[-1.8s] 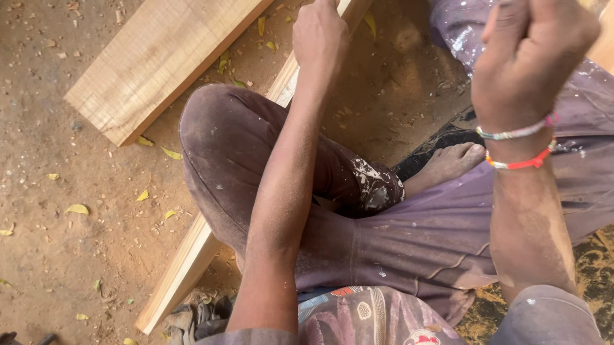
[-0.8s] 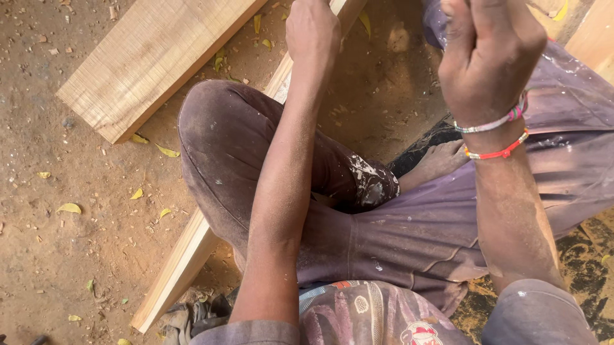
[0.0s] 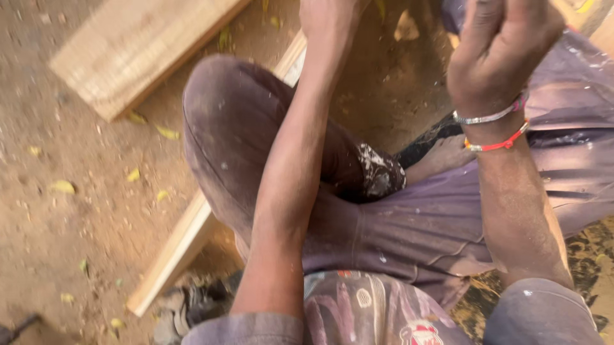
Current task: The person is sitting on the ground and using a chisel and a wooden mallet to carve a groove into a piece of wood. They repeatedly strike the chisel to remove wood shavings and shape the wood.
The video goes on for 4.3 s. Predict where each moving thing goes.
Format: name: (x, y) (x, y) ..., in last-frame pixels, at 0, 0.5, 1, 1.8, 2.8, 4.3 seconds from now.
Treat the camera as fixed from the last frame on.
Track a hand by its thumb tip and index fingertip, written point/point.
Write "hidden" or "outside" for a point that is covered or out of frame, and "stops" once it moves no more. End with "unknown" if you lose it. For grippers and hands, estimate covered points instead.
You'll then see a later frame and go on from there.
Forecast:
mallet with dark wooden handle: hidden hidden hidden (452, 4) (519, 7) hidden
right hand: outside/(459, 4) outside/(462, 2) outside/(482, 6) (454, 28)/outside (508, 2)/outside (456, 9)/outside

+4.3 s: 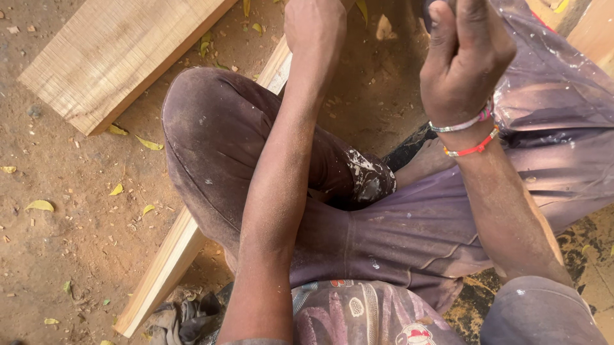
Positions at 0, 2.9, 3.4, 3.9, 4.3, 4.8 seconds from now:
mallet with dark wooden handle: hidden (525, 25) (491, 20) (483, 13) (474, 12) (475, 11)
left hand: outside/(320, 5) (332, 9)/(331, 16) (318, 9)/(313, 13) (326, 10)/(308, 22) outside/(324, 8) outside/(313, 6)
right hand: (435, 12)/outside (508, 32)/(517, 9) (480, 41)/outside (470, 44)/outside (460, 44)/outside (463, 41)/outside

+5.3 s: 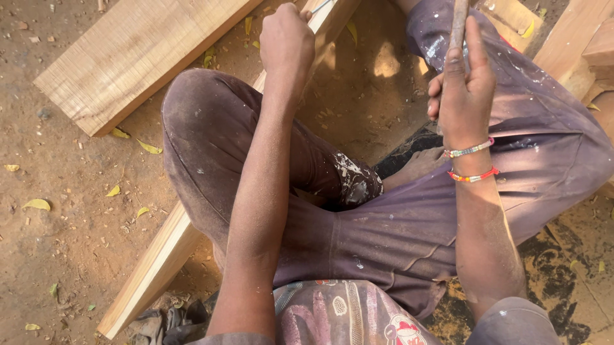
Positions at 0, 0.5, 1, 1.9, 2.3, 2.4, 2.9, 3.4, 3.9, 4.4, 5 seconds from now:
thin metal chisel: (319, 7) (322, 6) (323, 8) (320, 5) (315, 13) (314, 11) (310, 6) (305, 1) (317, 6) (304, 2) (316, 14)
mallet with dark wooden handle: (459, 27) (388, 24) (392, 25) (452, 13) (467, 18) (376, 20) (420, 20) (441, 21) (441, 25) (437, 28) (377, 33)
left hand: (305, 7)/(298, 25) (306, 9)/(304, 22) (304, 14)/(306, 19) (302, 17)/(304, 14) (302, 19)/(305, 24) (301, 19)/(306, 23) (303, 18)/(301, 22) (291, 22)/(289, 20) (306, 5)/(317, 13) (299, 7)/(305, 29) (312, 19)/(304, 38)
right hand: (452, 49)/(469, 18) (389, 75)/(398, 32) (407, 47)/(424, 25) (433, 13)/outside (420, 18)/outside (386, 34)/(377, 29) (418, 32)/(422, 2) (432, 40)/outside (433, 44)/outside (425, 47)/(445, 1) (378, 64)/(383, 25)

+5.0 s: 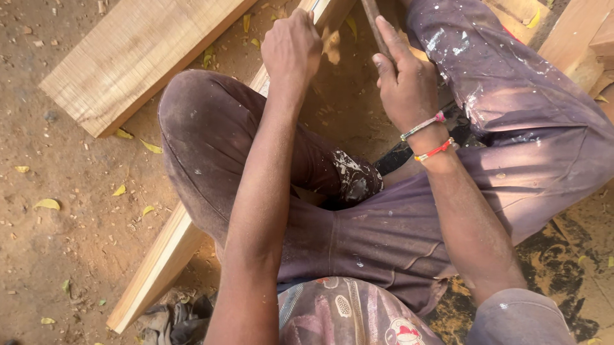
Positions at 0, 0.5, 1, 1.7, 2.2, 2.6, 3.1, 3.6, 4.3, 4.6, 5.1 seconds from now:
mallet with dark wooden handle: (375, 25) (360, 26) (342, 22) hidden hidden hidden hidden hidden hidden hidden hidden
left hand: (309, 12)/(302, 32) (308, 18)/(306, 26) (312, 25)/(312, 32) (312, 24)/(311, 28) (313, 24)/(312, 34) (319, 32)/(319, 41) (312, 24)/(310, 31) (314, 27)/(316, 30) (308, 25)/(312, 35) (312, 16)/(306, 33) (326, 14)/(309, 28)
right hand: (377, 58)/(381, 17) (363, 48)/(363, 5) (365, 46)/(355, 28) (375, 46)/(367, 30) (396, 24)/(386, 28) (424, 11)/(421, 37) (422, 23)/(411, 29) (377, 44)/(369, 30) (393, 19)/(395, 43) (418, 24)/(408, 33) (391, 31)/(384, 29)

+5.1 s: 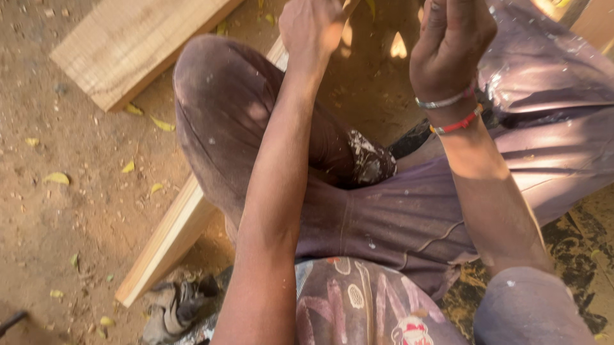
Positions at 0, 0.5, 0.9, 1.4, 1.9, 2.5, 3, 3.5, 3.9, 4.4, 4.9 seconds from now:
left hand: outside/(325, 4) (331, 10)/(337, 30) (340, 2)/(326, 11) outside/(322, 10) outside/(321, 3) (315, 1)/(317, 9) (315, 3)/(317, 8) (325, 5)/(327, 15) (309, 6)/outside (312, 3)/(317, 4) (321, 6)/(320, 13)
right hand: outside outside/(430, 13) (417, 13)/(401, 15) (448, 2)/(444, 28) (418, 11)/outside (415, 17)/outside (427, 2)/(420, 5) (449, 3)/(441, 18) (435, 3)/(428, 10) (420, 11)/outside (414, 14)/(415, 10)

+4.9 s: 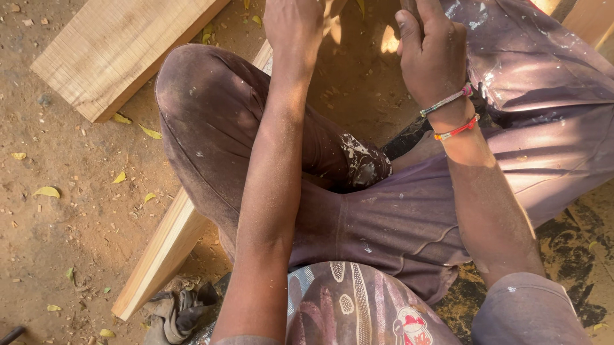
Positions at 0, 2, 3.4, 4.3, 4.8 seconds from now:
left hand: (308, 3)/(307, 11) (311, 6)/(314, 10) (320, 18)/(317, 27) (302, 11)/(308, 23) (303, 15)/(309, 25)
right hand: (403, 11)/(403, 8) (431, 5)/(422, 34) (412, 20)/(407, 48) (380, 35)/(377, 16) (396, 38)/(383, 31)

